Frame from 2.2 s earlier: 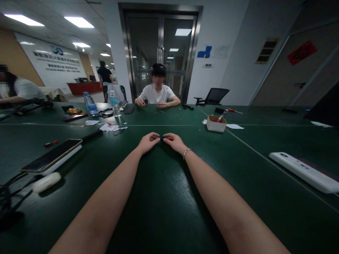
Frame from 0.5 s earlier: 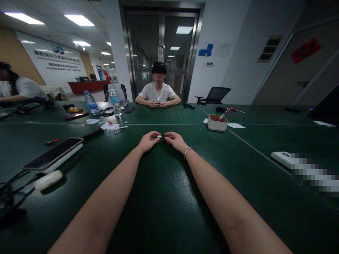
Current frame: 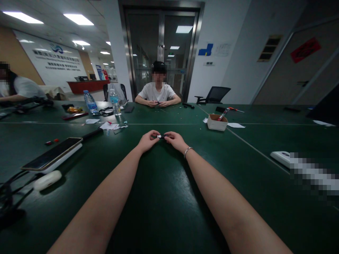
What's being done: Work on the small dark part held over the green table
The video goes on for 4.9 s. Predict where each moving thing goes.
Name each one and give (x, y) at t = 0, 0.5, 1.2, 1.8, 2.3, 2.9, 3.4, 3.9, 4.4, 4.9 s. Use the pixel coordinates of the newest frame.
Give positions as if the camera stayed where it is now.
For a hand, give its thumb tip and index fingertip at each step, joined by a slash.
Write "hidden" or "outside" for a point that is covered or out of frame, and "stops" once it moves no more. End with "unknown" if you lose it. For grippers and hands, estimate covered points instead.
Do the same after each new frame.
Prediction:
left hand: (159, 139)/(159, 135) (160, 137)/(159, 139) (158, 134)/(158, 141) (158, 134)/(157, 142) (158, 134)/(157, 142) (160, 138)/(160, 136) stops

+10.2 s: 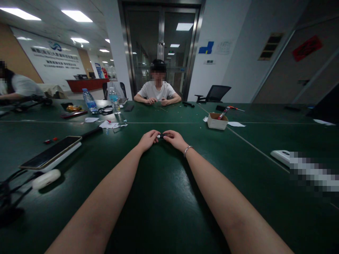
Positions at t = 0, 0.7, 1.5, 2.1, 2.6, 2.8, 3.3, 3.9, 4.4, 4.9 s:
left hand: (158, 134)/(160, 134) (159, 135)/(160, 134) (159, 136)/(160, 133) (158, 135)/(160, 133) (158, 135)/(160, 134) (159, 135)/(160, 134) (159, 135)/(160, 134) (160, 136)/(159, 135) (158, 134)/(157, 140) (159, 133)/(157, 141)

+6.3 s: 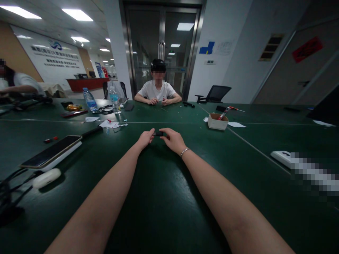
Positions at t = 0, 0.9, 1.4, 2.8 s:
left hand: (155, 129)/(152, 138) (159, 133)/(159, 133) stops

